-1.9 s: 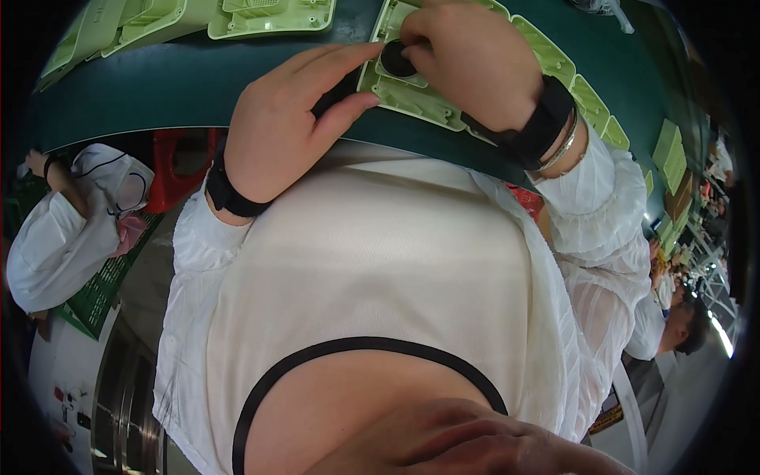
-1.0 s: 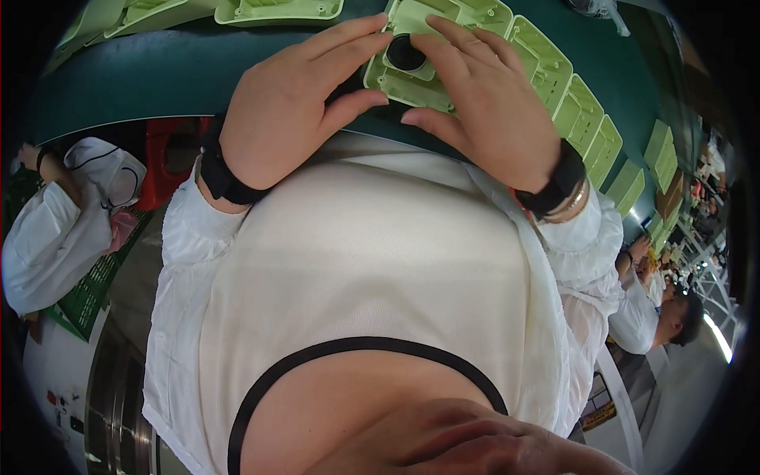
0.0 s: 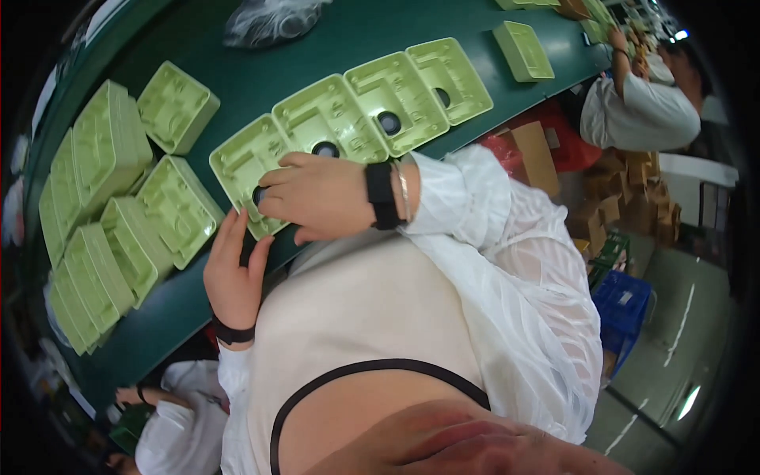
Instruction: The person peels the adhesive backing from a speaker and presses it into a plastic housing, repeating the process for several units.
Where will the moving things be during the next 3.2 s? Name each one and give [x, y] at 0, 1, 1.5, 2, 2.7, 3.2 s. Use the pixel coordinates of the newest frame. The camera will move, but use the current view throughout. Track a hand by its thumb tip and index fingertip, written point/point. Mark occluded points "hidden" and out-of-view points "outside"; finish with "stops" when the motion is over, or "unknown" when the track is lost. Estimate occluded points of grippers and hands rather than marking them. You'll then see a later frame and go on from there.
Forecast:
green plastic housing: [252, 172] [468, 94] [508, 64] stops
green plastic housing: [327, 122] [510, 74] [535, 53] stops
green plastic housing: [395, 101] [537, 62] [554, 48] stops
green plastic housing: [451, 81] [558, 54] [568, 45] stops
green plastic housing: [524, 51] [558, 45] [579, 43] stops
round black speaker: [260, 196] [470, 111] hidden hidden hidden hidden
green plastic housing: [101, 273] [101, 273] [101, 273] [101, 273] [101, 273] [142, 267]
green plastic housing: [81, 297] [81, 297] [81, 297] [81, 297] [75, 289] [92, 312]
stack of round black speakers: hidden [424, 144] [470, 109] hidden hidden [125, 328]
left hand: [262, 238]/[241, 210] [442, 124]/[445, 116] [484, 84]/[483, 79] [190, 248]/[173, 250] [97, 294]/[91, 300] [125, 317]/[123, 320]
right hand: [312, 233]/[281, 206] [500, 119]/[530, 104] [523, 133]/[538, 119] [379, 161]/[357, 147] [176, 248]/[148, 239] [146, 278]/[110, 291]

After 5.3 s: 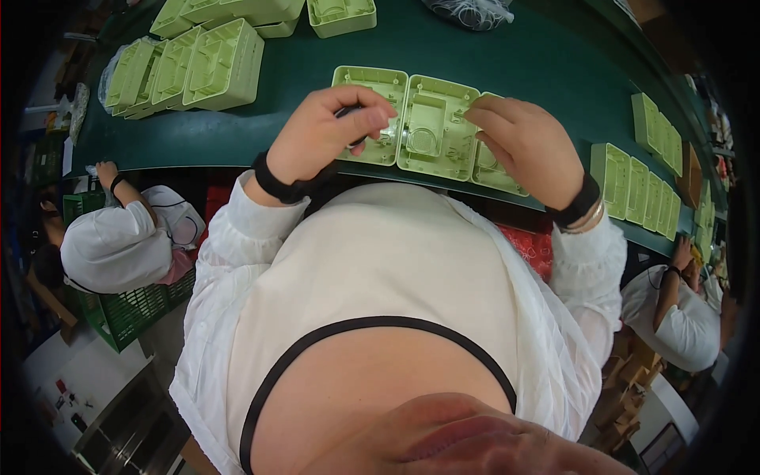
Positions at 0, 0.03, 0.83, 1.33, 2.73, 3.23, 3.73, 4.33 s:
stack of round black speakers: [350, 121] [353, 121] [391, 125] [391, 133] [376, 106] [387, 127] [405, 133] [435, 167]
round black speaker: hidden hidden [399, 121] [405, 131] [408, 98] [414, 117] [444, 154] [482, 164]
left hand: [390, 130]/[388, 132] [391, 121]/[389, 127] [389, 58]/[420, 101] [405, 83]/[428, 100] [406, 110]/[412, 108] [411, 126]/[408, 121] [426, 153]/[427, 153] [461, 150]/[465, 157]
right hand: [487, 141]/[476, 125] [485, 143]/[474, 123] [420, 124]/[416, 110] [425, 122]/[422, 112] [430, 118]/[426, 106] [432, 132]/[430, 119] [562, 230]/[561, 226] [497, 189]/[506, 176]

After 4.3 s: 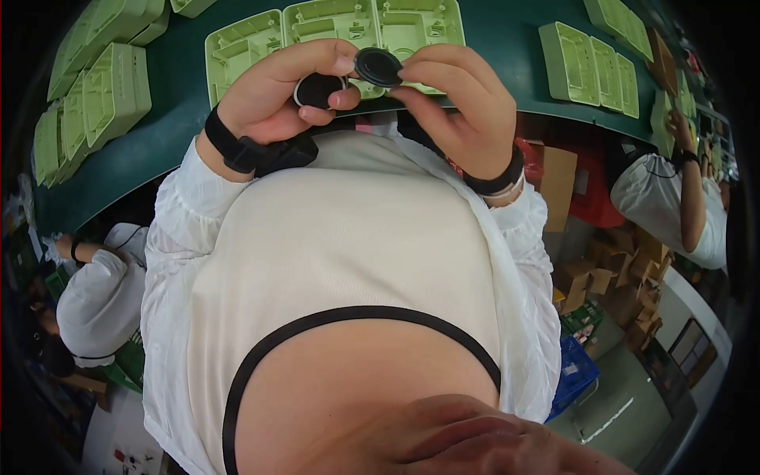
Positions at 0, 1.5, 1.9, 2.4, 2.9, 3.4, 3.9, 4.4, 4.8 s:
stack of round black speakers: [318, 91] hidden hidden hidden hidden hidden hidden hidden [334, 15]
round black speaker: [379, 67] [403, 61] stops
left hand: [342, 59]/[353, 66] [349, 57]/[370, 34] [346, 58]/[371, 34] [348, 60]/[373, 35] [347, 60]/[372, 36] [348, 61]/[375, 34] [336, 62]/[366, 34] [353, 53]/[374, 22] outside
right hand: [414, 90]/[414, 69] [414, 50]/[413, 50] [411, 50]/[411, 51] [410, 53]/[420, 55] [414, 46]/[412, 38] [400, 103]/[397, 51] [406, 110]/[400, 64] [412, 87]/[410, 47] [374, 14]/outside

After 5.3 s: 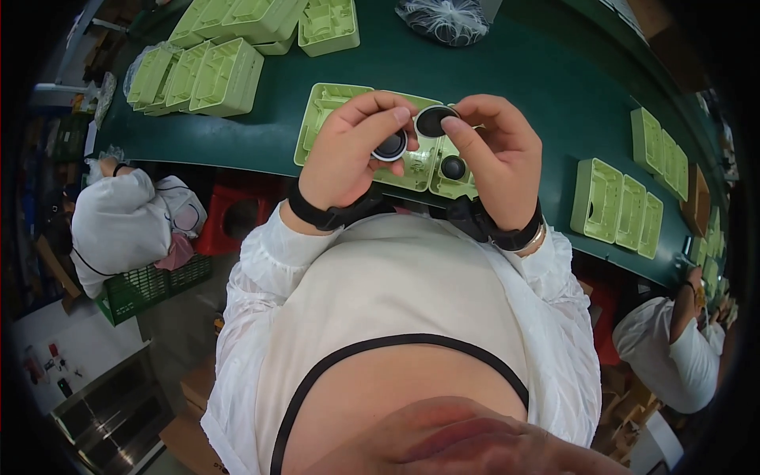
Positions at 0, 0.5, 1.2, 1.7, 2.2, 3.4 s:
stack of round black speakers: [388, 144] [339, 152] [294, 124] [318, 132] [318, 158] hidden
round black speaker: [437, 121] [389, 131] [319, 110] [347, 125] [358, 160] [393, 155]
left hand: [399, 106]/[411, 107] [365, 142]/[371, 143] [314, 123]/[313, 118] [341, 138]/[341, 132] [343, 154]/[347, 156] [345, 145]/[373, 129]
right hand: [445, 131]/[450, 112] [393, 129]/[399, 111] [329, 125]/[325, 114] [359, 139]/[358, 128] [533, 310]/[538, 313] [402, 150]/[404, 143]

